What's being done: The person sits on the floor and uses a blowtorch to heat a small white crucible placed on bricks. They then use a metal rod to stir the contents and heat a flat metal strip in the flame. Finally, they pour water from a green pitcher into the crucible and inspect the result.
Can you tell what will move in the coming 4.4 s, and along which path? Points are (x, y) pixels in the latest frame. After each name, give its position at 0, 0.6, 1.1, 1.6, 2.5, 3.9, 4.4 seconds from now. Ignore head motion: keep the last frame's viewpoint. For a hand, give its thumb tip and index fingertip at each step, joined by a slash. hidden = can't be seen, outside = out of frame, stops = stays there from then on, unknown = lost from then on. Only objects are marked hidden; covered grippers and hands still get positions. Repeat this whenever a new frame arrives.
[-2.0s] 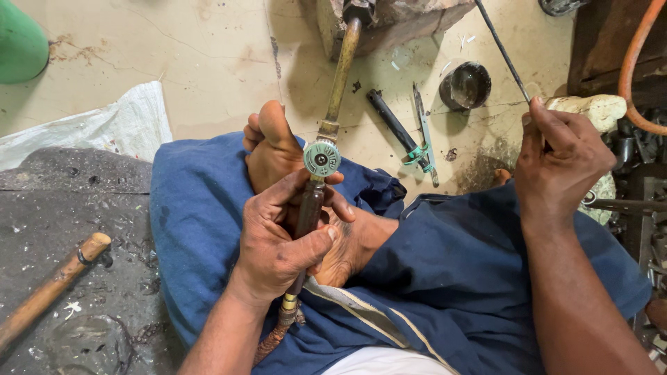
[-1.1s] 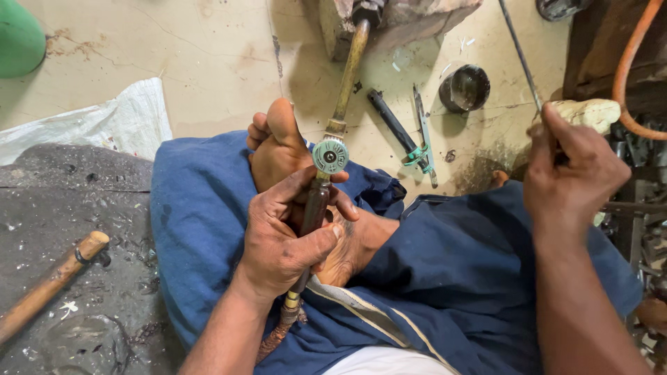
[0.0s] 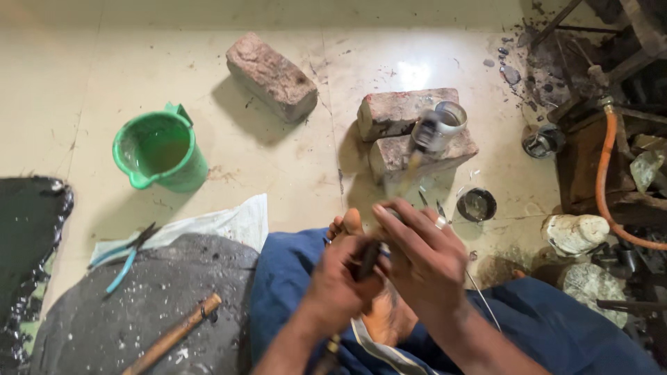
brass blowtorch with brown handle: (384, 224) (265, 153) (263, 148) (265, 154) (266, 144) stops
long thin metal rod: (480, 295) (451, 244) (534, 218) (502, 209) stops
flat steel tweezers: (427, 205) (427, 205) (427, 205) (427, 205) (525, 137) (465, 97) (466, 95)
left hand: (380, 279)/(382, 259) (270, 181)/(271, 162) (283, 120)/(249, 136) (286, 140)/(261, 153) (328, 187)/(324, 192) (333, 191)/(329, 197) (334, 191)/(328, 197)
right hand: (384, 228)/(381, 206) (465, 298)/(477, 275) (549, 257)/(552, 245) (475, 244)/(470, 229) (524, 168)/(520, 156) (493, 103)/(489, 104) (507, 97)/(501, 105)

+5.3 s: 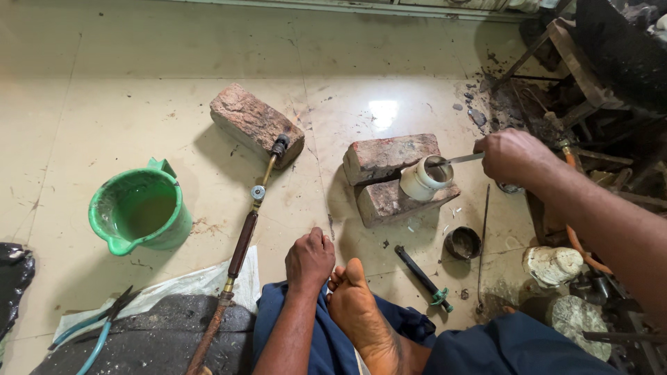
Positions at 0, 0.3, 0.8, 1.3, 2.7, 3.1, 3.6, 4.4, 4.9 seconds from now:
flat steel tweezers: (467, 158) (464, 157) (470, 162) (346, 93) (141, 154) (142, 132) (223, 122) (428, 239) (438, 251)
white hollow crucible: (426, 177) (428, 178) (433, 183) (306, 143) (155, 190) (137, 180) (132, 194) (141, 184) (130, 175)
left hand: (327, 235)/(322, 240) (327, 235)/(322, 241) (329, 235)/(323, 240) (329, 222)/(334, 242) (345, 226)/(345, 230) (125, 238)/(137, 231) (123, 207)/(118, 206) (134, 206)/(136, 213) (118, 202)/(119, 208)
right hand: (499, 154)/(483, 156) (481, 153)/(481, 155) (492, 156)/(482, 154) (367, 77)/(365, 73) (162, 116)/(178, 133) (176, 97)/(171, 111) (247, 117)/(253, 116) (449, 245)/(452, 245) (460, 259)/(464, 259)

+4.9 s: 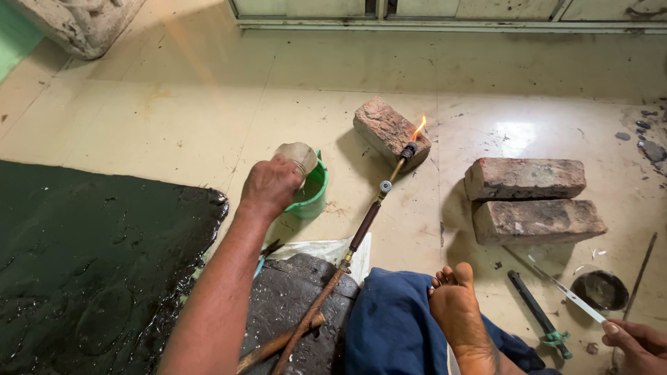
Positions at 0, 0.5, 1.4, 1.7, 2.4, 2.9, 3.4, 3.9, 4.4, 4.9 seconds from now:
flat steel tweezers: (568, 294) (565, 316) (523, 337) stops
white hollow crucible: (296, 161) (300, 161) (514, 211) (544, 230) outside outside outside outside outside outside
left hand: (289, 178)/(289, 182) (286, 150)/(285, 150) (477, 224)/(473, 221) (507, 237)/(506, 241) (528, 298)/(536, 300) outside/(589, 323) outside outside outside outside
right hand: (598, 311)/(604, 314) (589, 333)/(592, 331) (486, 234)/(516, 209) (524, 247)/(550, 226) outside outside/(648, 346) outside outside outside outside

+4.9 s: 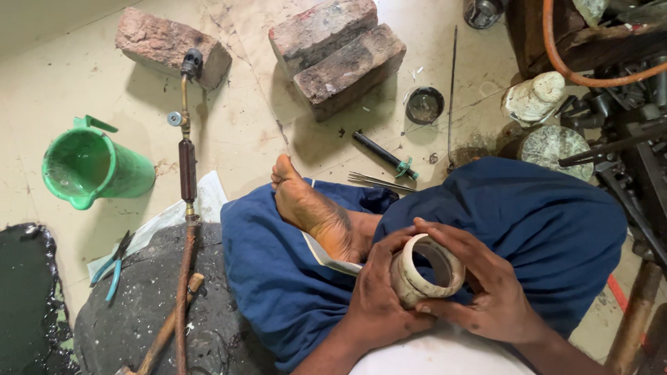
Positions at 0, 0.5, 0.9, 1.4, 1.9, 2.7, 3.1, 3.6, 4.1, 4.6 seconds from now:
white hollow crucible: (426, 271) (422, 282) (423, 289) (425, 296) (413, 303) (417, 281) (410, 272) (415, 270) stops
left hand: (435, 313)/(411, 236) (434, 330)/(411, 249) (441, 322)/(416, 254) (440, 322)/(410, 255) (431, 334)/(411, 260) (439, 322)/(419, 255) (440, 302)/(413, 248) stops
right hand: (422, 309)/(431, 229) (419, 331)/(430, 230) (422, 335)/(430, 240) (420, 339)/(429, 238) (400, 346)/(403, 255) (433, 327)/(412, 222) (434, 289)/(417, 268) (435, 276)/(432, 285) (439, 273)/(429, 281) (438, 269)/(437, 284)

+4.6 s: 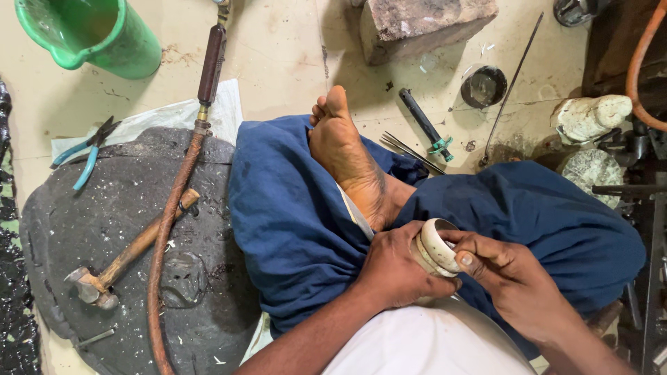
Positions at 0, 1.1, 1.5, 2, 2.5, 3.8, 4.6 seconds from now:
white hollow crucible: (438, 249) (443, 259) (446, 257) (448, 261) (448, 261) (445, 250) (443, 247)
left hand: (455, 285)/(434, 233) (453, 306)/(438, 237) (454, 295)/(438, 238) (458, 295)/(443, 245) (459, 295)/(446, 245) (453, 297)/(442, 226) (460, 305)/(460, 232)
right hand: (459, 256)/(452, 270) (443, 327)/(440, 211) (432, 276)/(432, 223) (433, 275)/(432, 234) (433, 274)/(433, 233) (451, 300)/(462, 199) (467, 285)/(471, 219)

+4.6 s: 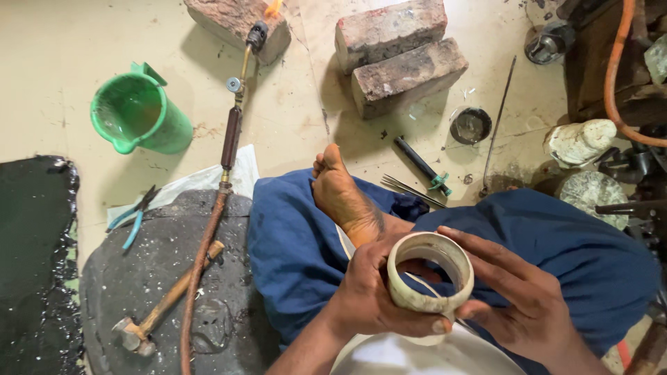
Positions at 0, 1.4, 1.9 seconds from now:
white hollow crucible: (428, 277) (443, 334) (441, 308)
left hand: (446, 329)/(441, 263) (447, 353)/(456, 314) (425, 349)/(436, 275)
right hand: (455, 312)/(453, 250) (472, 354)/(424, 289) (474, 307)/(455, 274)

